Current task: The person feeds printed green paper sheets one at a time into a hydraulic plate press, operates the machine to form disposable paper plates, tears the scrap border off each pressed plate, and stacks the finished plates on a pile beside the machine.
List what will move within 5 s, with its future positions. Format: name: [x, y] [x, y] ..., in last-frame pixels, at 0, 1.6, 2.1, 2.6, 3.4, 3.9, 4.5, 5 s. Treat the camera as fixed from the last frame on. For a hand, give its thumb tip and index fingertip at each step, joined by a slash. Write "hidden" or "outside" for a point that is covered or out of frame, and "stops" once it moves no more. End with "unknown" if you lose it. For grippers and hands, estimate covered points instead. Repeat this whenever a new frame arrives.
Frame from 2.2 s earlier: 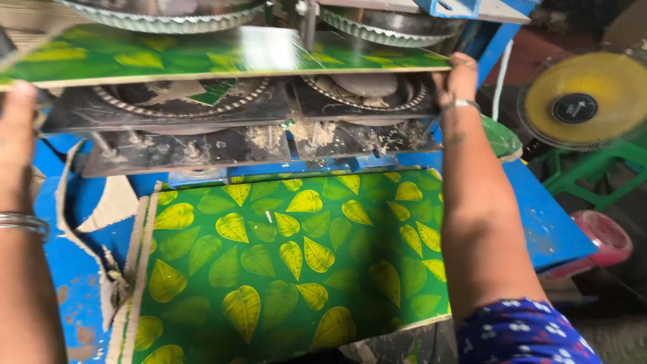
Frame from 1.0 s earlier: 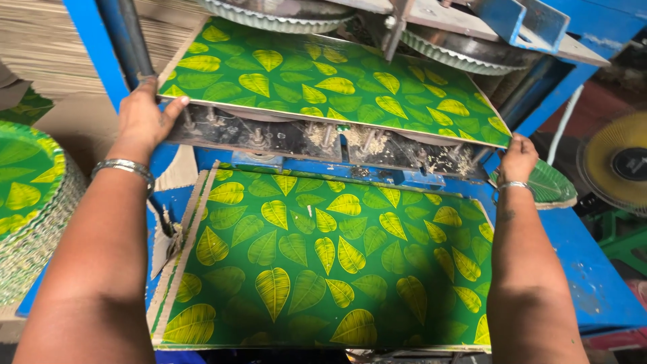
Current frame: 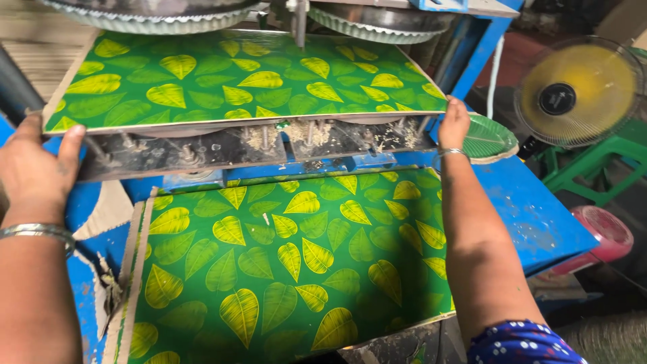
green leaf-print paper sheet: [248, 81] [273, 67] [262, 48] [205, 20] hidden hidden hidden hidden
curved paper scrap: [103, 217] [103, 217] [103, 217] [103, 217] [49, 243] [66, 196] [160, 173] [160, 173]
right hand: [455, 98]/[448, 96] [484, 78]/[471, 77] [485, 54]/[477, 64] [429, 140]/[445, 123] [121, 321]/[73, 298] [120, 229]/[100, 214] [219, 210]/[214, 190] [312, 316]/[289, 284]

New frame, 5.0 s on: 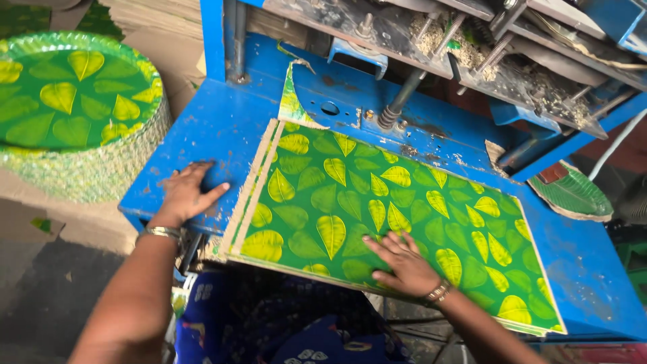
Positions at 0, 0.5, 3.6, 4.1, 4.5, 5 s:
green leaf-print paper sheet: [389, 217] [397, 221] [171, 118] [181, 168] [250, 206] [411, 226]
left hand: [227, 188]/[212, 162] [293, 256]/[270, 219] [114, 229]/[64, 164] unknown
right hand: [372, 275]/[366, 238] [544, 288]/[557, 299] [333, 155]/[321, 123] [357, 174]/[339, 146] [419, 258]/[400, 235] [477, 318]/[477, 284]

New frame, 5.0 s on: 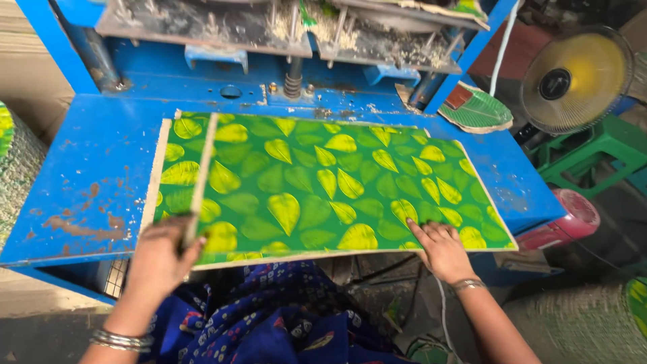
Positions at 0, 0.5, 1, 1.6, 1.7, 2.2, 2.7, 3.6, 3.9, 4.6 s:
green leaf-print paper sheet: [339, 187] [353, 180] [353, 180] [353, 180] [353, 180] [353, 180] [353, 180] [353, 180] [353, 180] [373, 170]
green leaf-print paper plate: hidden hidden outside outside outside [239, 131] [96, 115] outside outside outside
green leaf-print paper plate: hidden outside outside outside outside [278, 145] hidden hidden hidden hidden
curved paper scrap: [236, 51] [236, 51] [236, 51] [236, 51] [236, 51] [236, 51] [219, 71] [189, 109] [153, 97] [153, 97]
left hand: [200, 237]/[189, 217] [225, 56]/[211, 25] outside outside outside [263, 203]/[244, 177] [40, 247]/outside outside [6, 206]/outside [281, 240]/[259, 207]
right hand: [417, 249]/[409, 219] [431, 147]/[431, 130] outside [460, 19]/[459, 16] [463, 39]/[462, 35] [385, 151]/[382, 147] [267, 140]/[265, 114] [182, 147]/[155, 120] [269, 205]/[248, 175] [541, 211]/[547, 204]

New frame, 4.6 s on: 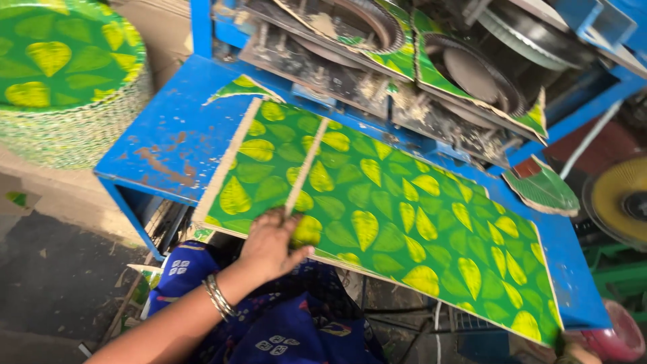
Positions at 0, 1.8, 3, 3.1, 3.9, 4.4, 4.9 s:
green leaf-print paper sheet: [409, 217] [390, 93] [403, 21] [406, 22] [413, 33] [397, 31] [398, 62]
left hand: [310, 250]/[300, 213] [171, 55]/[180, 55] outside outside outside [334, 40]/outside [243, 30]/[224, 7]
right hand: [565, 320]/[573, 315] [611, 208]/[601, 205] [566, 112]/[568, 109] [574, 107]/[575, 104] [581, 129]/[580, 125] [558, 123]/[568, 124] [552, 159]/[560, 159]

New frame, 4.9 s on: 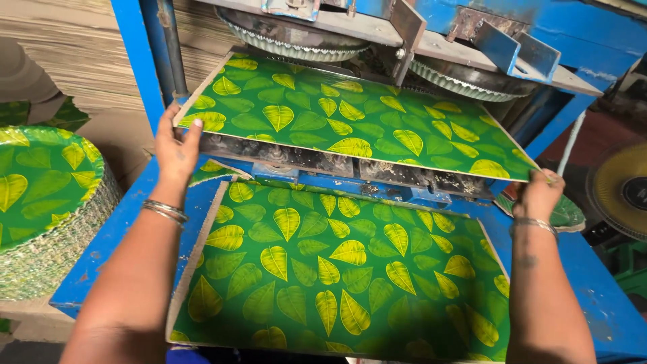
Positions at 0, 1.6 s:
green leaf-print paper sheet: [349, 116] [345, 99]
left hand: [198, 120]/[178, 104] [210, 99]/[196, 84]
right hand: [537, 170]/[544, 168] [525, 164]/[522, 155]

